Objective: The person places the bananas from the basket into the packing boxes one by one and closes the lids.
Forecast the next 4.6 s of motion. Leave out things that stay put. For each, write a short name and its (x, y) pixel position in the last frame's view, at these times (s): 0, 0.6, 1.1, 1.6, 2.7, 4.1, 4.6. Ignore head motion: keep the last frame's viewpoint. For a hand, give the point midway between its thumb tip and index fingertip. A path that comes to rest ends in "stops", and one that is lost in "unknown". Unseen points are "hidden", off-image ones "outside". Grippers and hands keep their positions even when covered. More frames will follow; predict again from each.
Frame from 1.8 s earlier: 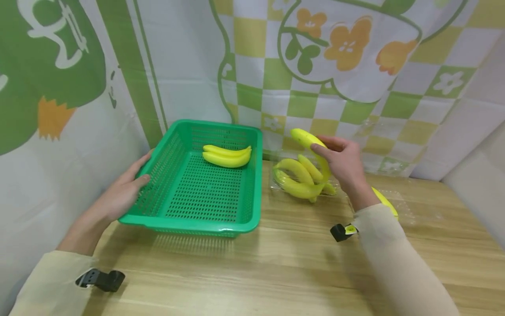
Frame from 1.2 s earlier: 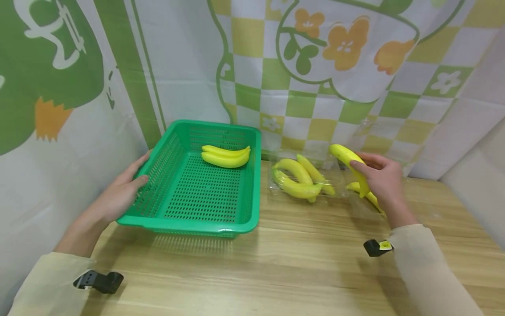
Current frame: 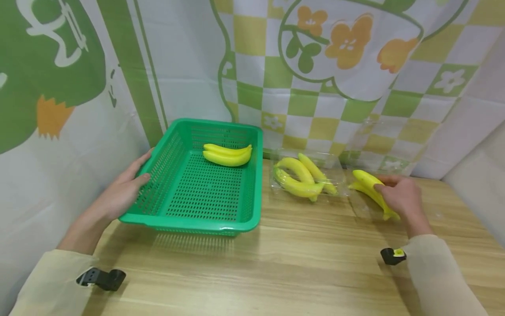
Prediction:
right hand: (365, 179) (368, 178) (369, 167) (355, 160) (299, 136) (239, 114) (220, 116)

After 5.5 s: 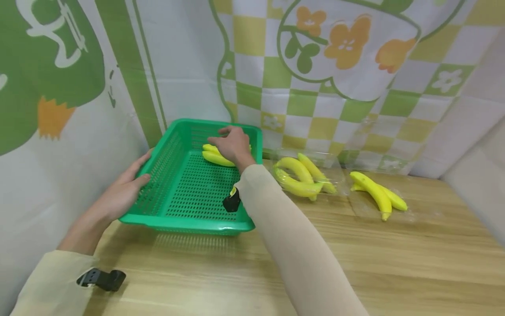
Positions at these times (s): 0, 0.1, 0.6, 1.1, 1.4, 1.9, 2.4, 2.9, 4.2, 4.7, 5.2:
pair of yellow bananas: (221, 156) (221, 156) (221, 156) (227, 155) (227, 154) (226, 156) (219, 155) (214, 164) (208, 143) (206, 134) (203, 126)
right hand: (207, 135) (207, 135) (201, 141) (206, 150) (209, 160) (211, 159) (212, 159) (213, 163) (202, 147) (199, 134) (195, 126)

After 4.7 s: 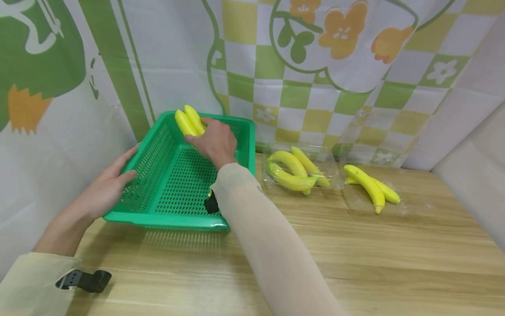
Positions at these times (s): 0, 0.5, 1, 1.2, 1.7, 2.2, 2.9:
pair of yellow bananas: (194, 127) (191, 118) (190, 113) (189, 113) (189, 109) (193, 107) (204, 106)
right hand: (188, 128) (185, 119) (185, 115) (185, 116) (185, 112) (188, 109) (200, 107)

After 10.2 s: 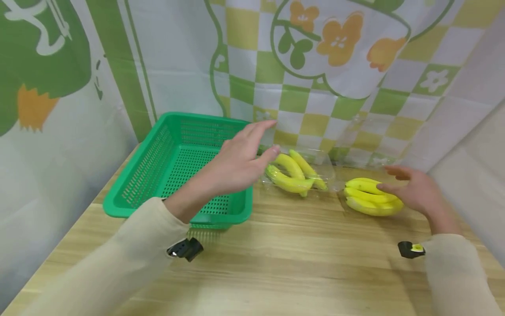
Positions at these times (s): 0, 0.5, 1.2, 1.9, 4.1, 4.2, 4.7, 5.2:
clear plastic clamshell box: (372, 187) (372, 187) (372, 187) (376, 181) (367, 178) stops
left hand: (270, 133) (308, 124) (340, 127) (347, 136) (347, 181) (346, 181) (356, 177) (352, 196)
right hand: (369, 175) (389, 154) (404, 139) (402, 137) (391, 170) (394, 172) (397, 186) (395, 188)

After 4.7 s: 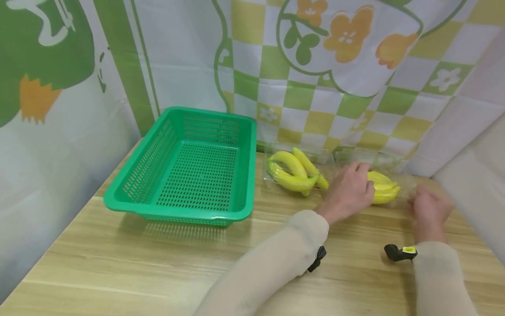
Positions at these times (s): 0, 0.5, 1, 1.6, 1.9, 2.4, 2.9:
left hand: (361, 177) (356, 196) (356, 193) (352, 195) (351, 196) (353, 196) (364, 202)

